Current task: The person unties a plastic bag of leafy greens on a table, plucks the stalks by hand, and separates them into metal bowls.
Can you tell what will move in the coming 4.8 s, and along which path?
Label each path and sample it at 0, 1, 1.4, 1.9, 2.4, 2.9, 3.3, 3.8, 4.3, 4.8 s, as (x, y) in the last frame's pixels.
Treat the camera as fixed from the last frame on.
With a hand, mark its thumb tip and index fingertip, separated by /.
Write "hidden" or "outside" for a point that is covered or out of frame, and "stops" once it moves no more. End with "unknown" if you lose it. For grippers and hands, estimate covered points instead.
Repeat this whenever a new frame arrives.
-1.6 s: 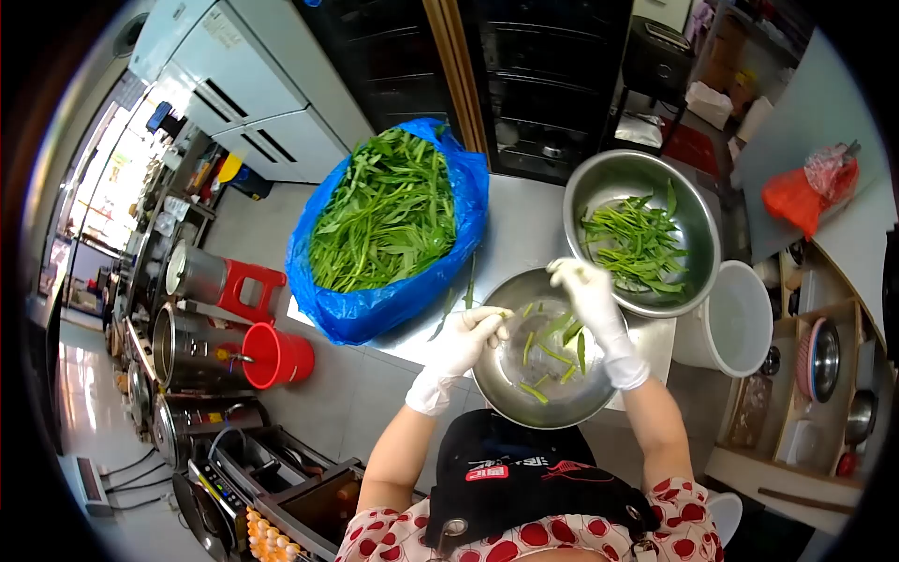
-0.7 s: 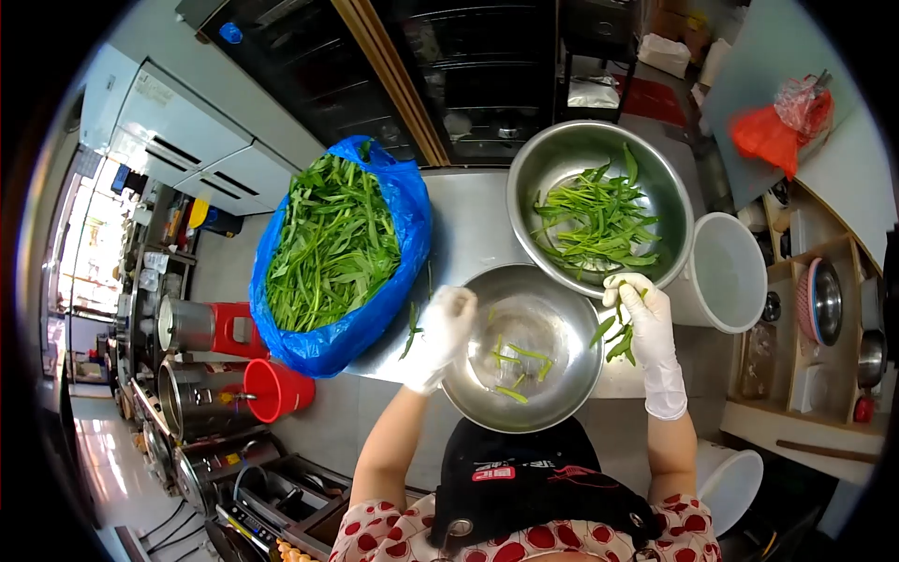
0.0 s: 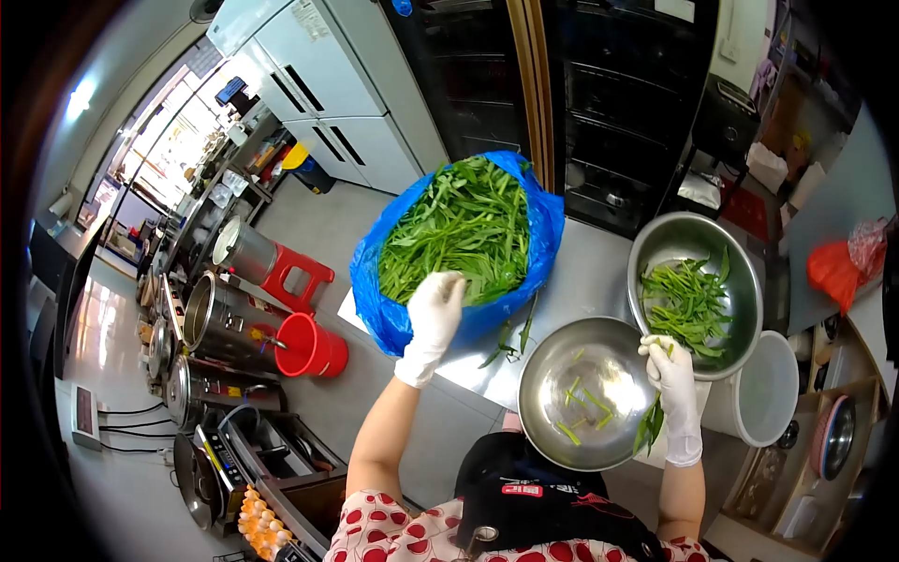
handful of plucked leafy greens: (652, 414) (486, 337) (506, 312) (510, 277) (514, 239) (495, 239) (523, 245) (553, 251) (541, 271) (508, 290)
water spinach stalk: hidden (460, 258) (494, 226) (469, 198) (416, 236) (416, 232) (408, 250) hidden hidden hidden
left hand: (462, 283)/(458, 281) (432, 294)/(431, 282) (407, 271)/(407, 266) (440, 265)/(438, 258) (369, 211)/(373, 187) (380, 243)/(382, 233) (392, 256)/(393, 249) (390, 267)/(398, 260) (366, 259)/(369, 251) (375, 278)/(377, 274)
right hand: (652, 347)/(644, 345) (472, 273)/(471, 280) (479, 252)/(486, 265) (461, 231)/(475, 236) (444, 251)/(448, 253) (432, 236)/(434, 228) (408, 253)/(411, 250) (532, 254)/(531, 253) (510, 266)/(505, 260) (472, 265)/(469, 263)

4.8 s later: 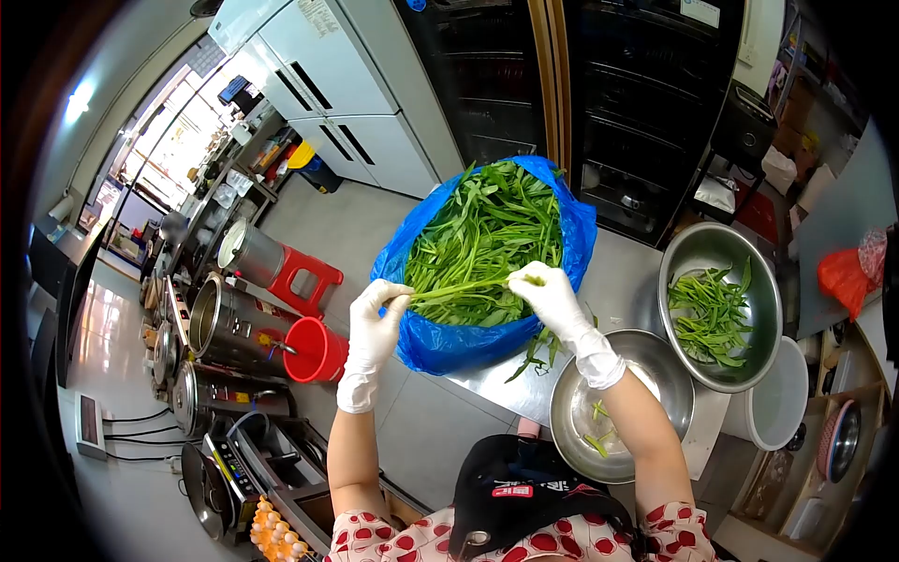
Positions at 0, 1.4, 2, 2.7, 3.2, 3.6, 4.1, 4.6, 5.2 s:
handful of plucked leafy greens: (551, 309) (578, 293) (579, 286) (554, 324) (575, 326) (578, 332) (592, 343) (620, 301) (615, 314)
water spinach stalk: hidden (461, 315) (469, 288) (504, 288) (511, 271) (527, 262) (482, 235) (545, 258) (558, 309)
left hand: (409, 298)/(411, 293) (503, 346)/(507, 329) (414, 316)/(416, 314) (458, 326)/(472, 324) (480, 322)/(502, 320) (491, 321)/(508, 318) (477, 306)/(482, 305) (482, 334)/(482, 328) (476, 359)/(480, 356)
right hand: (512, 283)/(509, 280) (566, 250)/(560, 254) (570, 234)/(562, 234) (489, 344)/(475, 322) (505, 347)/(498, 321) (507, 342)/(505, 328) (552, 335)/(550, 332) (609, 288)/(609, 284) (575, 311)/(573, 301)

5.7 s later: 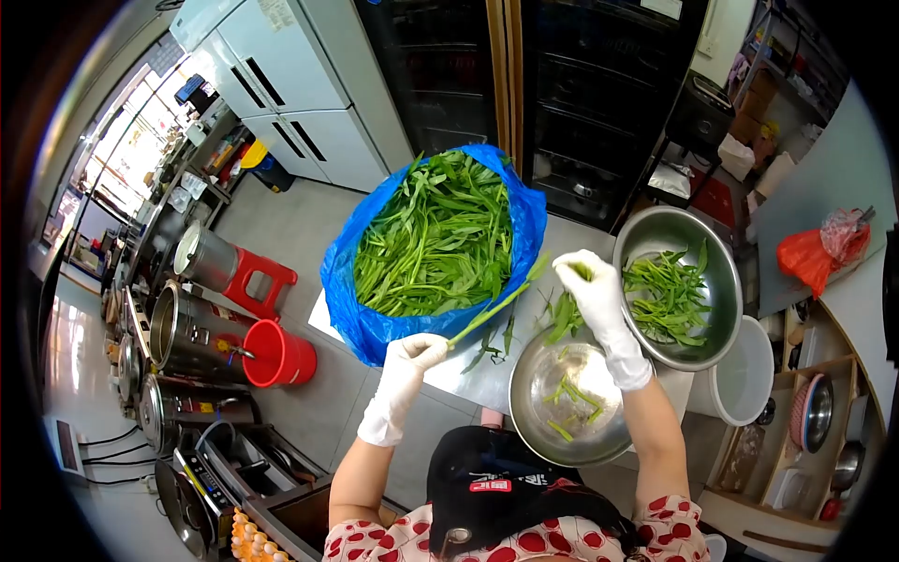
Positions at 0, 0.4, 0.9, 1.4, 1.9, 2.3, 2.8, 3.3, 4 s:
handful of plucked leafy greens: (567, 309) (565, 322) (573, 334) (595, 334) (603, 316) (572, 331) (547, 286) (538, 278) (530, 294)
water spinach stalk: (496, 306) (493, 340) (534, 337) (547, 367) hidden hidden hidden hidden hidden
water spinach stalk: hidden hidden hidden hidden hidden (428, 273) (451, 257) (440, 275) (447, 319)
left hand: (448, 345)/(451, 347) (479, 344)/(481, 345) (518, 343)/(519, 344) (547, 372)/(549, 365) (375, 302)/(374, 303) (373, 297)/(368, 293) (385, 295)/(379, 291) (388, 309)/(389, 304) (439, 323)/(445, 320)
right hand: (551, 275)/(549, 271) (515, 344)/(507, 332) (554, 334)/(548, 326) (594, 291)/(591, 289) (617, 263)/(610, 268) (565, 273)/(560, 274) (486, 270)/(481, 257) (466, 278)/(468, 272) (458, 324)/(456, 314)

